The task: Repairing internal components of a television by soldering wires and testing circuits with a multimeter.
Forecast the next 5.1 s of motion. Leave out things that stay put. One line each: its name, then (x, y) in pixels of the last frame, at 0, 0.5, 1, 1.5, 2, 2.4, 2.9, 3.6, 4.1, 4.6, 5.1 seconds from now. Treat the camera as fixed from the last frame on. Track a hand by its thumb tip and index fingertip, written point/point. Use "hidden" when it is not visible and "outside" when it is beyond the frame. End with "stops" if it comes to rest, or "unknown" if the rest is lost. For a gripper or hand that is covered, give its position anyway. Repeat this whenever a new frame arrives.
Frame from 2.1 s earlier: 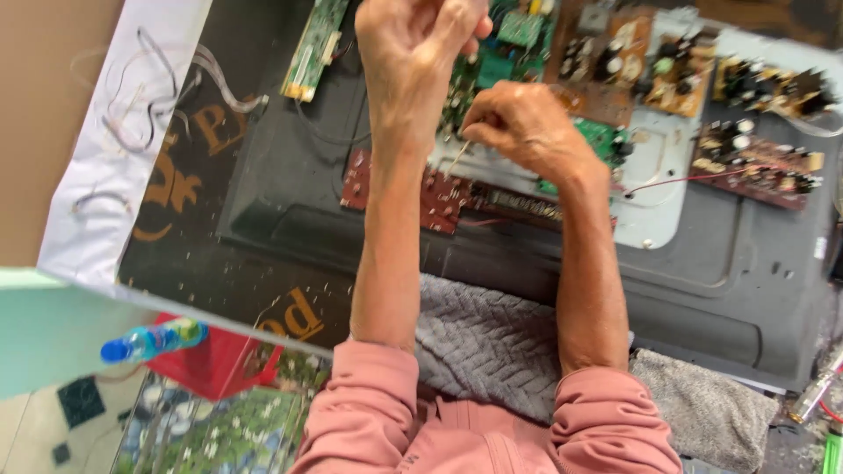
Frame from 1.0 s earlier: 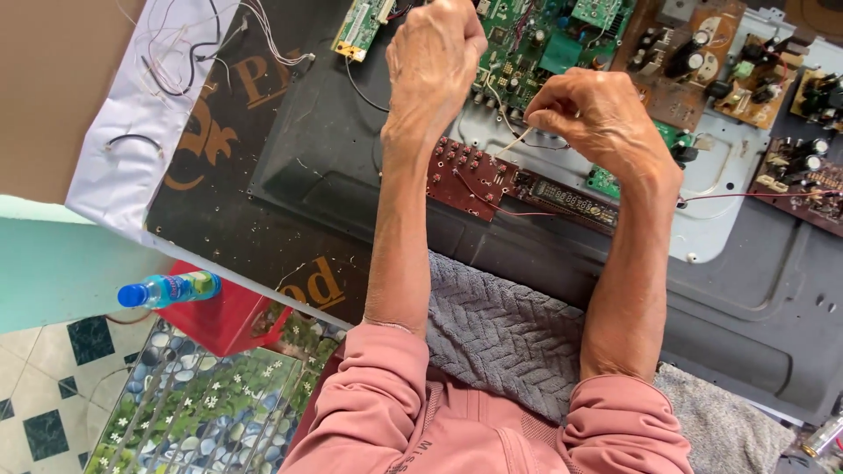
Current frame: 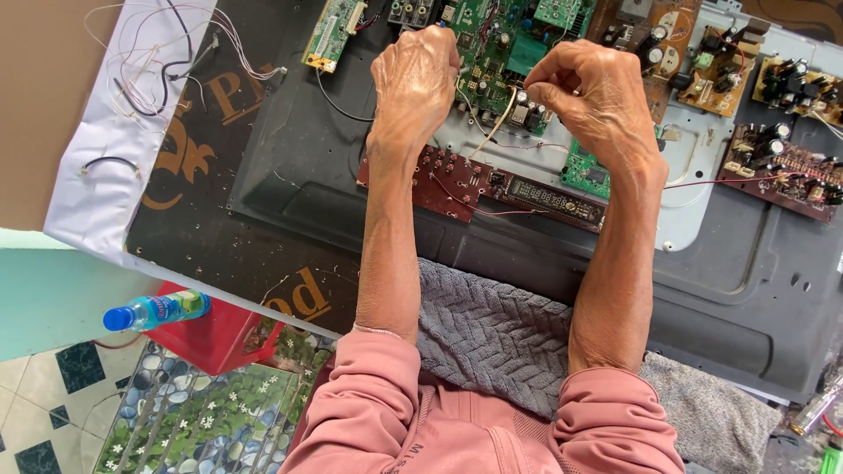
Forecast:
left hand: (441, 66)/(446, 76) (425, 73)/(441, 78) (427, 69)/(455, 66) (442, 58)/(465, 63) (442, 58)/(464, 64) (445, 56)/(462, 69) (440, 58)/(459, 58) (453, 50)/(460, 50) (505, 57)/(508, 70) (516, 64)/(521, 69) (513, 64)/(525, 69)
right hand: (534, 83)/(531, 86) (536, 87)/(529, 88) (536, 81)/(531, 84) (533, 82)/(526, 83) (543, 74)/(541, 77) (576, 84)/(570, 83) (573, 86)/(566, 82) (569, 82)/(564, 81) (589, 82)/(589, 78) (607, 67)/(604, 68) (586, 72)/(574, 74)

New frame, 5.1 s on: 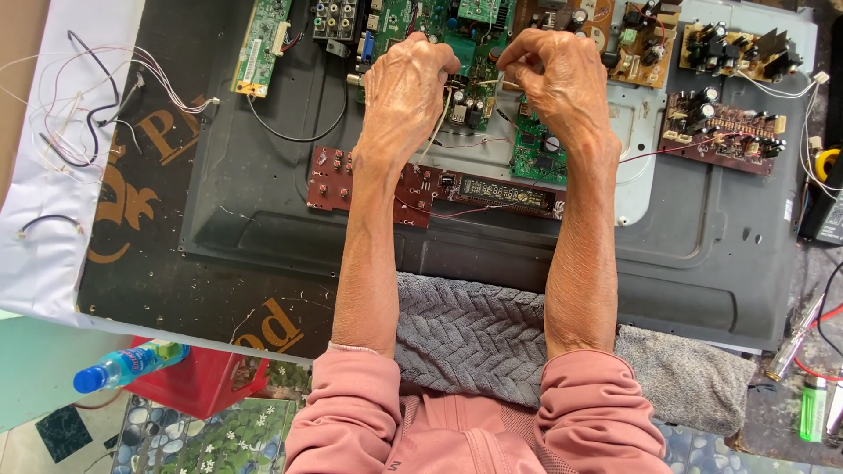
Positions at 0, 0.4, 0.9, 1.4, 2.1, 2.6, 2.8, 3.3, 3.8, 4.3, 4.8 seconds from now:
left hand: (439, 65)/(453, 67) (429, 72)/(453, 66) (434, 70)/(454, 68) (437, 71)/(453, 68) (432, 72)/(453, 68) (428, 74)/(450, 66) (433, 69)/(449, 64) (427, 64)/(443, 67) (426, 67)/(444, 60) (417, 72)/(442, 61) (412, 74)/(443, 62)
right hand: (511, 63)/(500, 67) (523, 63)/(497, 64) (565, 67)/(558, 66) (539, 78)/(549, 74) (497, 120)/(509, 115) (513, 95)/(510, 97) (506, 93)/(507, 93) (503, 95)/(509, 92) (492, 109)/(502, 105) (485, 94)/(495, 90) (516, 49)/(508, 56)

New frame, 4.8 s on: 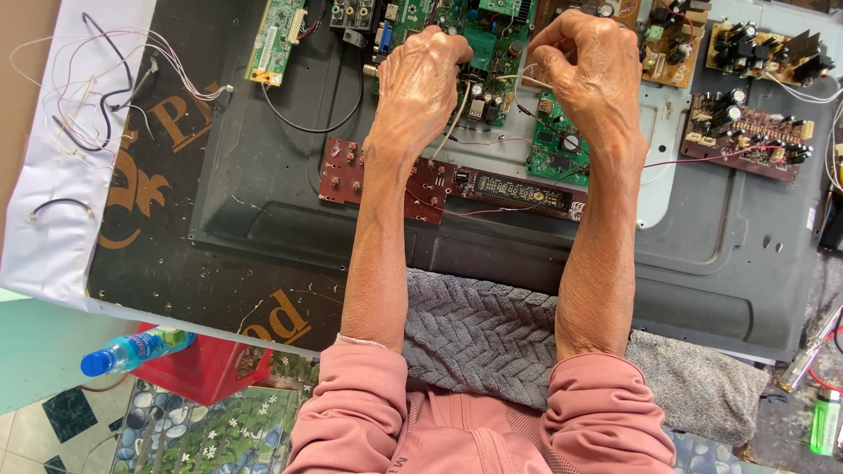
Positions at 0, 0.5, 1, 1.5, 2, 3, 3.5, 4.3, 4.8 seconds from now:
left hand: (430, 69)/(462, 57) (427, 69)/(462, 55) (431, 68)/(463, 53) (428, 69)/(463, 54) (432, 61)/(448, 64) (432, 61)/(438, 75) (437, 58)/(443, 73) (453, 53)/(471, 40) (452, 40)/(479, 10)
right hand: (539, 45)/(530, 52) (556, 37)/(533, 38) (552, 43)/(526, 43) (547, 45)/(521, 44) (520, 51)/(503, 47) (503, 51)/(496, 48) (501, 52)/(498, 52) (517, 50)/(519, 33) outside

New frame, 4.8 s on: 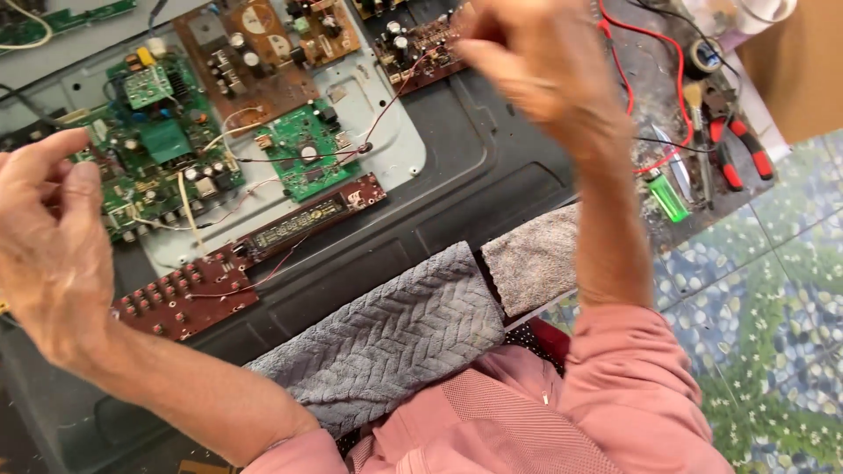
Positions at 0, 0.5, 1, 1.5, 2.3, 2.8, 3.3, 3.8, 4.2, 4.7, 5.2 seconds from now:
clear-handled tester screwdriver: (612, 153) (612, 153) (594, 142) (482, 63) (313, 46) (312, 53) (296, 61) (304, 73) (316, 76) (328, 52) (378, 25)
left hand: (77, 173)/(77, 133) (99, 165)/(94, 137) (99, 171)/(92, 130) (101, 167)/(93, 135) (156, 156)/(158, 144) (209, 156)/(217, 154) (210, 161)/(226, 168) (210, 176)/(233, 171) (214, 178)/(238, 165) (210, 177)/(236, 152) (213, 182)/(235, 159)
right hand: (459, 47)/(463, 59) (602, 173)/(626, 158) (606, 176)/(622, 151) (499, 91)/(486, 73) (276, 39)/(289, 35) (278, 43)/(288, 43) (263, 50)/(273, 50) (272, 75)/(277, 65) (288, 84)/(297, 79) (317, 48)/(311, 46) (365, 24)/(367, 26)

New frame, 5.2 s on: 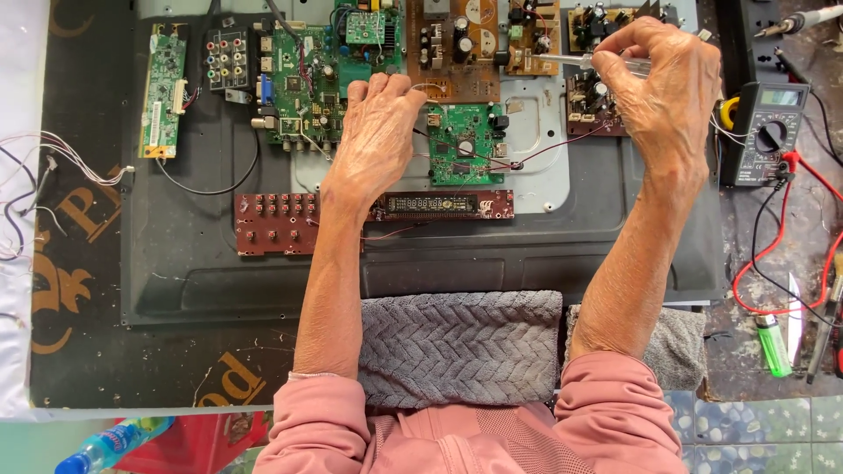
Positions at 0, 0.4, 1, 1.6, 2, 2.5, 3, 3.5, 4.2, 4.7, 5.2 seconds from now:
clear-handled tester screwdriver: (597, 62) (598, 61) (625, 58) (629, 52) (646, 27) (647, 19) (647, 22) (722, 29) (725, 48) stops
left hand: (383, 132)/(412, 121) (386, 129)/(416, 113) (383, 131)/(417, 111) (388, 124)/(420, 104) (397, 101)/(417, 82) (340, 23)/(361, 4) (227, 16)/outside (238, 8)/outside (270, 15)/outside (279, 15)/outside (275, 12)/outside
right hand: (603, 61)/(602, 63) (602, 59)/(602, 63) (624, 56)/(626, 55) (631, 49)/(630, 52) (655, 25)/(657, 28) outside/(671, 7) outside/(683, 11) outside/(757, 20) (788, 4)/(752, 41) (787, 7)/(745, 39) (779, 9)/(738, 38)

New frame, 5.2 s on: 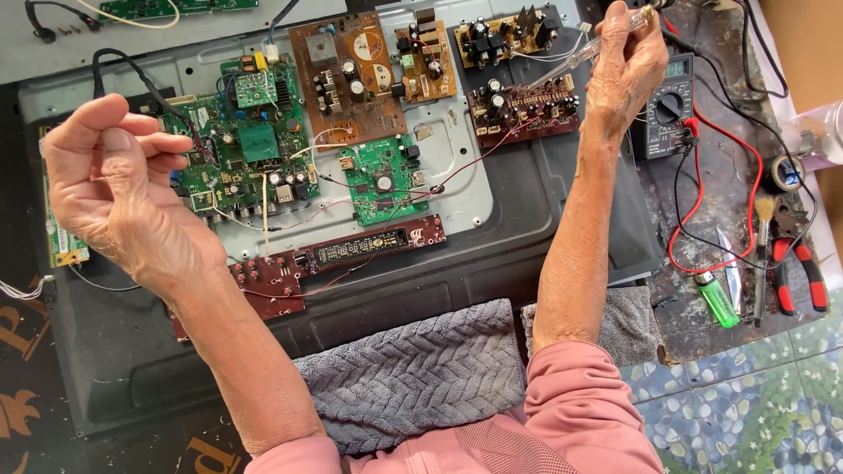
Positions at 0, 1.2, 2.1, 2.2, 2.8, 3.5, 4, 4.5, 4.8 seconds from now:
clear-handled tester screwdriver: (589, 51) (580, 31) (585, 33) (584, 33) (580, 48) (532, 52) (517, 62) (523, 63) (515, 68)
right hand: (625, 11)/(603, 38) (618, 7)/(602, 24) (621, 8)/(607, 25) (620, 7)/(606, 24) (628, 7)/(603, 34) (547, 12)/(542, 25) (522, 13)/(532, 46) (535, 13)/(539, 39) (519, 21)/(527, 44)

